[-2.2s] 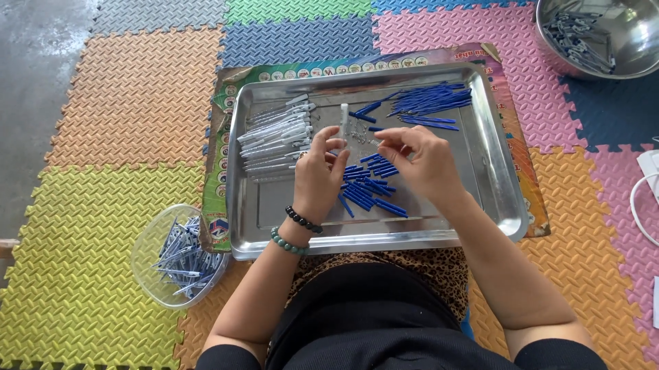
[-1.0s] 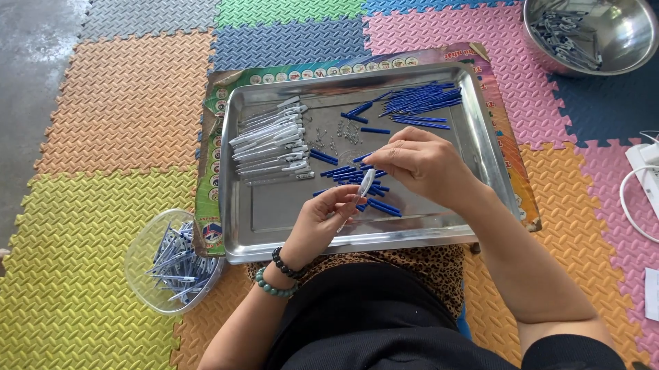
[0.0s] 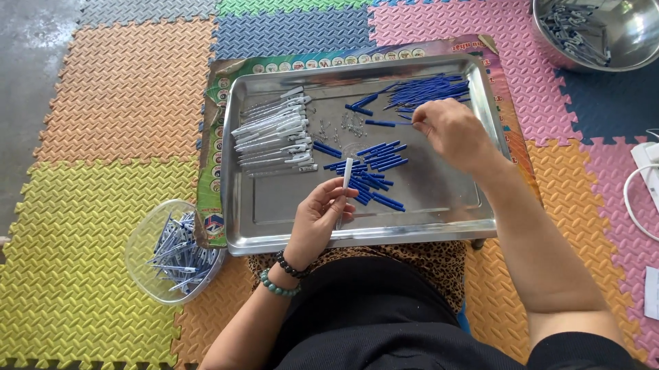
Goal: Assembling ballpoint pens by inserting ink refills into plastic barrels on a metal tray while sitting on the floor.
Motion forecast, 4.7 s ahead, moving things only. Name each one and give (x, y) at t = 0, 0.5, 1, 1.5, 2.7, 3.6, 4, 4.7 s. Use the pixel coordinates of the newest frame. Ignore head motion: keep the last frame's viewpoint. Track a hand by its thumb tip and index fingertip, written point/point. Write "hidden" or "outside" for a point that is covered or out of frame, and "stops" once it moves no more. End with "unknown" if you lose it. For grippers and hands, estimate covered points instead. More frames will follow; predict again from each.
thin blue ink refill: (409, 123) (385, 151) (367, 145) hidden hidden hidden hidden hidden
right hand: (415, 122)/(415, 121) (398, 143)/(400, 137) (363, 146)/(370, 113) (371, 181)/(371, 173) (366, 154)/(357, 152) (364, 147)/(358, 145) (362, 151)/(355, 150) (365, 158)/(356, 161)

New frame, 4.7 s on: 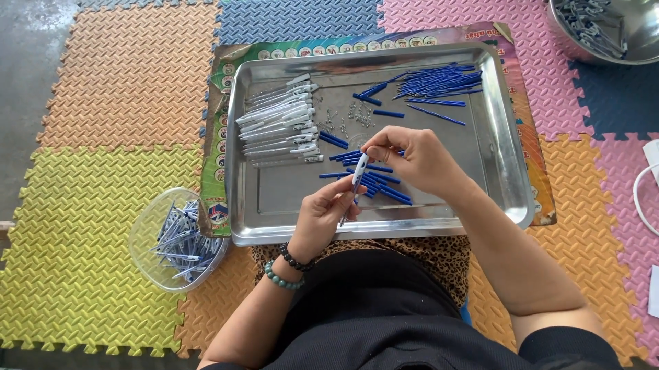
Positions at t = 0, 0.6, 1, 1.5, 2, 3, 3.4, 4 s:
clear pen barrel with white top: (356, 181) (356, 181) (332, 177) (156, 215) hidden hidden hidden hidden
clear pen barrel with white top: hidden hidden (288, 162) (288, 162) (295, 162) (350, 182) (334, 174) (344, 177)
thin blue ink refill: (437, 114) (437, 114) (437, 114) (437, 114) (437, 114) (437, 114) (431, 112) (421, 126)
left hand: (349, 195)/(355, 173) (349, 196)/(355, 174) (324, 195)/(331, 174) (146, 230)/(151, 219) (283, 158)/(288, 148) (353, 190)/(352, 173) (338, 183)/(337, 165) (346, 193)/(345, 169)
right hand: (374, 149)/(364, 153) (374, 151)/(367, 153) (381, 119)/(378, 120) (364, 145)/(369, 143) (376, 143)/(370, 138) (365, 157)/(359, 149) (439, 117)/(437, 112) (451, 106)/(452, 104)

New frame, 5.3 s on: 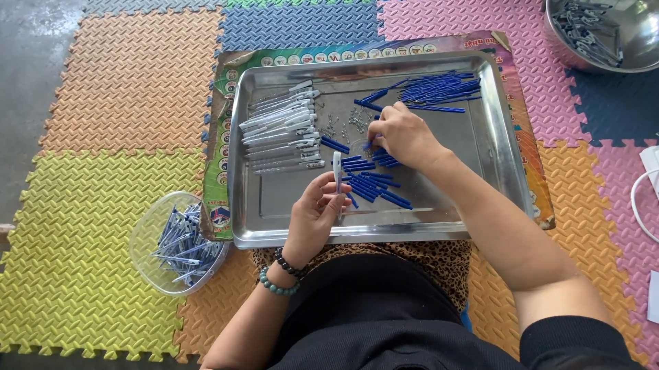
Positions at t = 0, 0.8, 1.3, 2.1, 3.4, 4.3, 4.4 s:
clear pen barrel with white top: (338, 179) (350, 183) (352, 186) (350, 183) (339, 182) hidden hidden
left hand: (343, 197)/(339, 171) (350, 203)/(350, 175) (350, 206)/(352, 177) (350, 204)/(351, 176) (339, 202)/(341, 176) (239, 169)/(240, 154) (274, 170)/(283, 158)
right hand: (375, 139)/(371, 137) (379, 145)/(370, 143) (368, 151)/(360, 130) (363, 144)/(358, 140) (364, 135)/(357, 130) (355, 131)/(358, 129) (362, 124)/(360, 120)

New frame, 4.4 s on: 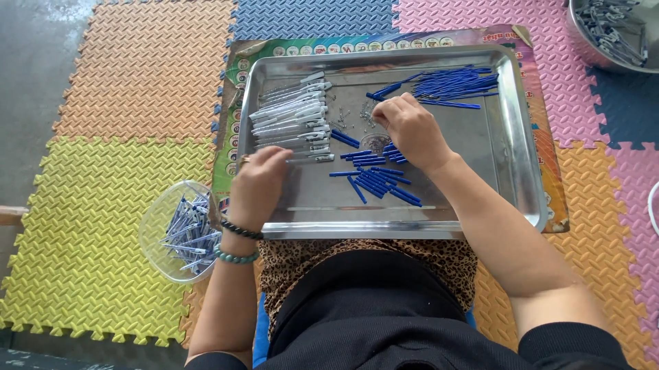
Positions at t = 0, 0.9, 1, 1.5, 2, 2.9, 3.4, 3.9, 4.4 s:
clear pen barrel with white top: (303, 159) (360, 162) (359, 160) (347, 142) (345, 167) (356, 169) (364, 172) (364, 174) (355, 169)
thin blue ink refill: (450, 104) (450, 104) (450, 104) (445, 105) (441, 105) (435, 100) (397, 122) (382, 129) hidden
left hand: (285, 163)/(294, 152) (360, 177)/(358, 162) (360, 175)/(357, 160) (349, 161)/(340, 138) (356, 181)/(354, 162) (363, 192)/(363, 170) (366, 194)/(365, 171) (366, 196)/(365, 170) (363, 193)/(361, 167)
right hand: (374, 117)/(373, 113) (370, 127)/(373, 116) (368, 128)/(372, 117) (437, 98)/(437, 93) (454, 104)/(455, 103) (437, 90)/(437, 93) (395, 117)/(390, 117) (379, 130)/(387, 82) (409, 177)/(412, 171)

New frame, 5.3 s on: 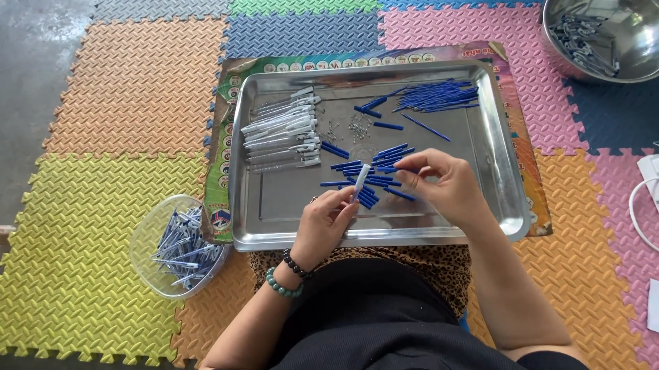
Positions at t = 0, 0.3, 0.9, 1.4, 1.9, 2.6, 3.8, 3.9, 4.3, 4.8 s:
short blue plastic tube: (389, 169) (390, 163) (384, 156) (380, 154) (376, 153) hidden hidden hidden hidden hidden
left hand: (358, 207)/(357, 184) (357, 208)/(357, 184) (357, 209)/(359, 185) (358, 210)/(358, 184) (356, 208)/(357, 183) (356, 208)/(357, 187) (163, 240)/(146, 226) (170, 216)/(155, 202) (271, 179)/(276, 164) (279, 181)/(279, 174)
right hand: (395, 175)/(396, 167) (395, 166)/(394, 159) (386, 158)/(384, 144) (382, 151)/(380, 141) (383, 145)/(376, 148) (378, 154)/(375, 161) (374, 126)/(376, 125) (368, 127)/(374, 126) (368, 135)/(369, 130) (379, 211)/(376, 207)

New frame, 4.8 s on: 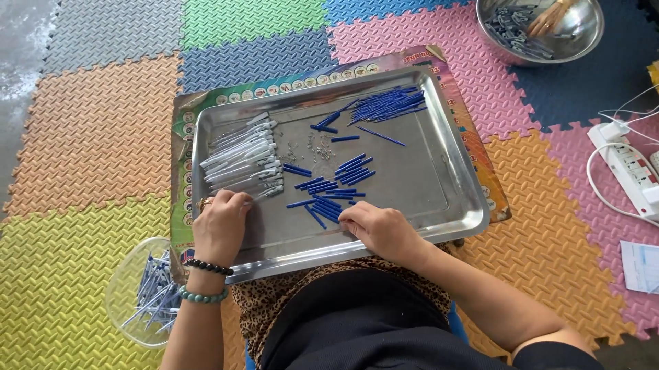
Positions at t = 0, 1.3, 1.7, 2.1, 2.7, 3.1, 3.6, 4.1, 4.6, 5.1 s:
clear pen barrel with white top: (257, 196) (319, 209) (324, 214) (325, 215) (314, 209) (319, 211) (323, 212) (326, 214) (312, 210) (324, 214)
thin blue ink refill: (381, 136) (381, 136) (381, 136) (381, 136) (379, 148) (373, 162) (343, 171) (329, 184) hidden hidden
short blue plastic tube: hidden hidden hidden hidden (362, 212) (362, 212) (362, 212) (362, 212) (361, 212) (344, 189)
left hand: (247, 208)/(247, 201) (323, 228)/(322, 207) (325, 234)/(325, 212) (326, 237)/(326, 213) (319, 230)/(317, 210) (320, 232)/(319, 212) (322, 235)/(322, 212) (325, 237)/(324, 214) (317, 230)/(316, 207) (325, 235)/(322, 210)
right hand: (345, 223)/(342, 220) (348, 204)/(343, 187) (328, 194)/(328, 185) (332, 200)/(328, 195) (403, 150)/(404, 149) (406, 137)/(405, 129) (369, 146)/(368, 137) (342, 165)/(342, 158) (371, 217)/(371, 207) (357, 185)/(354, 180)

